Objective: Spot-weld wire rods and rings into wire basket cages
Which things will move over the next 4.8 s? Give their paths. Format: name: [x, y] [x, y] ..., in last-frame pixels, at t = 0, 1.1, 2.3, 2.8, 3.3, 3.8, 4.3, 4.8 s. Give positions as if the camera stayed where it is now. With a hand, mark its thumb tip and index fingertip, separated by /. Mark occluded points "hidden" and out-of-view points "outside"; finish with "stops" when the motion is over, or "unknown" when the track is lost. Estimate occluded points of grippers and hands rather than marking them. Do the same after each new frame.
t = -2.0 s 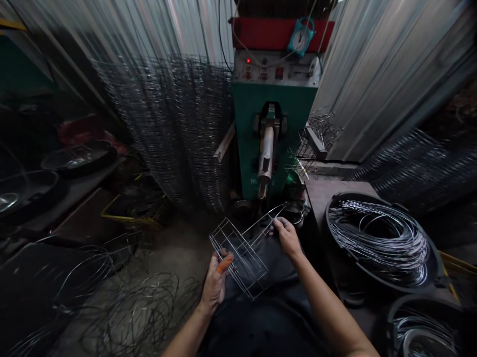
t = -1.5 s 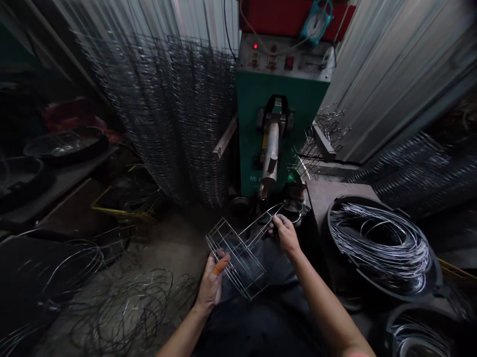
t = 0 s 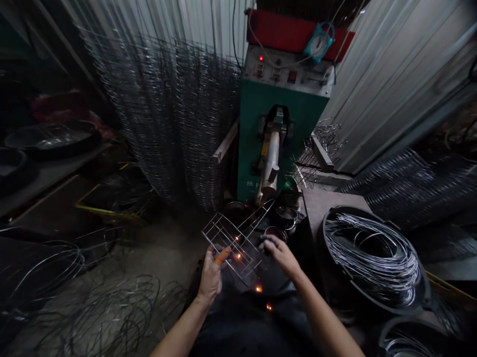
right hand: [264, 238]/[261, 237] [255, 249]/[253, 256] unknown

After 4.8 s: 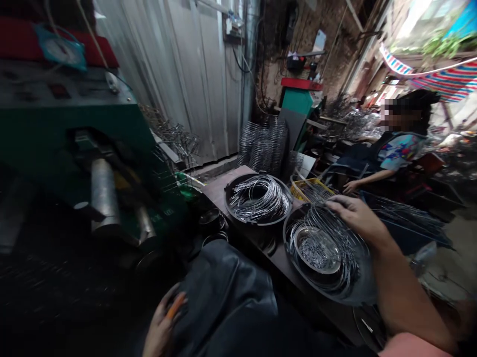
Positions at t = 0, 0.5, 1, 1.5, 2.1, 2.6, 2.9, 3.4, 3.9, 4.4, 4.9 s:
round wire basket cage: [317, 198] [178, 294] [171, 294] [167, 294] [130, 325] [116, 348] [121, 347] [108, 339] [129, 287] [127, 278] [130, 275]
curved handle wires: hidden hidden hidden [250, 177] [155, 256] [161, 294] [163, 296] [176, 244] [170, 249] [167, 243] [167, 240]
left hand: [183, 302]/[178, 288] [177, 297]/[154, 282] [159, 302]/[154, 295] [154, 302]/[152, 295] [54, 332]/[105, 306] [100, 330]/[108, 322] [116, 335]/[124, 325] [88, 327]/[95, 327] [116, 273]/[116, 277] [115, 263]/[115, 267] [116, 258]/[115, 262]
right hand: [327, 201]/[323, 204] [191, 260]/[198, 265] [254, 183]/[258, 177] [260, 174]/[260, 174] [195, 226]/[196, 225] [178, 272]/[184, 272] [155, 287]/[146, 294] [180, 214]/[176, 214] [165, 230]/[163, 232] [165, 224]/[163, 227] [163, 222]/[162, 226]

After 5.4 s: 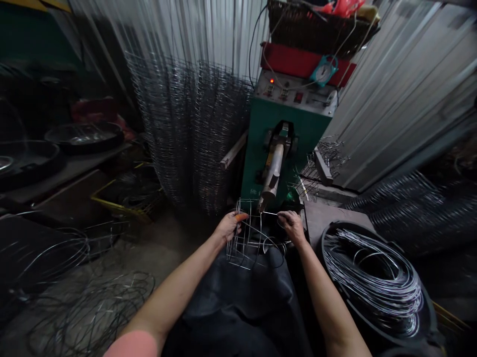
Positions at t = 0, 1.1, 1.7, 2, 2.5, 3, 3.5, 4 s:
round wire basket cage: [244, 234] [245, 227] [244, 225] [244, 224] [244, 222] [241, 225] [233, 294] [244, 278]
curved handle wires: [274, 232] [275, 224] [274, 222] [274, 222] [275, 219] [274, 223] [296, 223] [287, 256]
left hand: [250, 216]/[245, 216] [248, 212]/[244, 212] [249, 210]/[244, 211] [249, 210]/[244, 211] [250, 206]/[246, 207] [245, 212]/[241, 213] [215, 249]/[216, 251] [212, 246]/[225, 249]
right hand: [279, 215]/[275, 215] [279, 219]/[277, 218] [278, 219]/[276, 218] [279, 219]/[276, 219] [278, 215]/[276, 216] [276, 223]/[274, 223] [271, 287]/[268, 269] [263, 300]/[256, 300]

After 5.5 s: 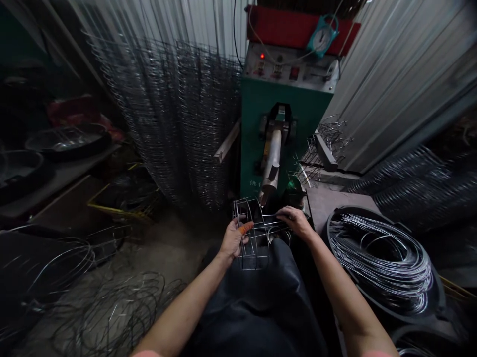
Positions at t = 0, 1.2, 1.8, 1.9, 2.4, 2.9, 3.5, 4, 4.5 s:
round wire basket cage: [250, 234] [254, 228] [255, 228] [254, 228] [252, 222] [251, 219] stops
curved handle wires: [277, 222] [280, 215] [282, 215] [282, 216] [278, 213] stops
left hand: [254, 223]/[245, 217] [255, 213]/[247, 210] [255, 213]/[247, 210] [255, 212]/[247, 210] [255, 210]/[246, 204] [252, 207]/[245, 202] [252, 203]/[244, 198] stops
right hand: [277, 215]/[275, 217] [279, 213]/[281, 209] [291, 211]/[285, 210] [289, 212]/[285, 210] [279, 215]/[280, 215] [275, 208]/[276, 211] [273, 203]/[275, 206] stops

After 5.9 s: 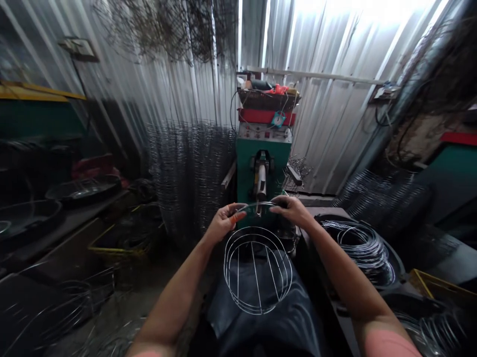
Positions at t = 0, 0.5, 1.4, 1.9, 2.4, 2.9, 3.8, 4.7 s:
round wire basket cage: [258, 271] [264, 297] [266, 292] [265, 291] [268, 294] [270, 293] [268, 289] [269, 288]
curved handle wires: [259, 204] [259, 212] stops
left hand: [246, 214]/[247, 206] [242, 210]/[246, 218] [252, 214]/[253, 216] stops
right hand: [271, 208]/[269, 204] [278, 219]/[274, 218] [273, 220]/[269, 217] [273, 221]/[266, 216] [270, 219]/[263, 216] [269, 218]/[264, 217] [269, 218]/[265, 218] [270, 215]/[273, 222]

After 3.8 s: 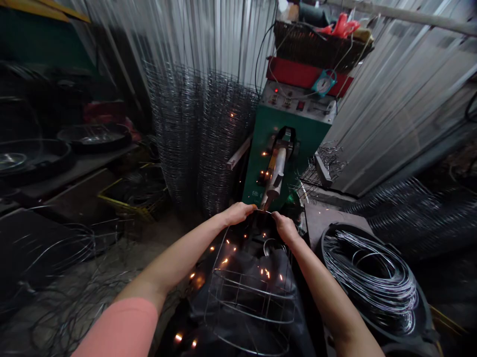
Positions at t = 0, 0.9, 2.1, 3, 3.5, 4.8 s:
round wire basket cage: [255, 307] [256, 308] [243, 307] [241, 292] [234, 272] [242, 266]
curved handle wires: [263, 211] [264, 212] [257, 213] [266, 236] [266, 244] [275, 251]
left hand: [253, 214]/[258, 212] [251, 213]/[257, 211] [233, 208]/[231, 207] [222, 286]/[220, 283] [234, 287]/[226, 263] [247, 286]/[237, 256]
right hand: [276, 219]/[271, 217] [278, 218]/[280, 226] [273, 305]/[269, 283] [295, 316]/[291, 296] unknown

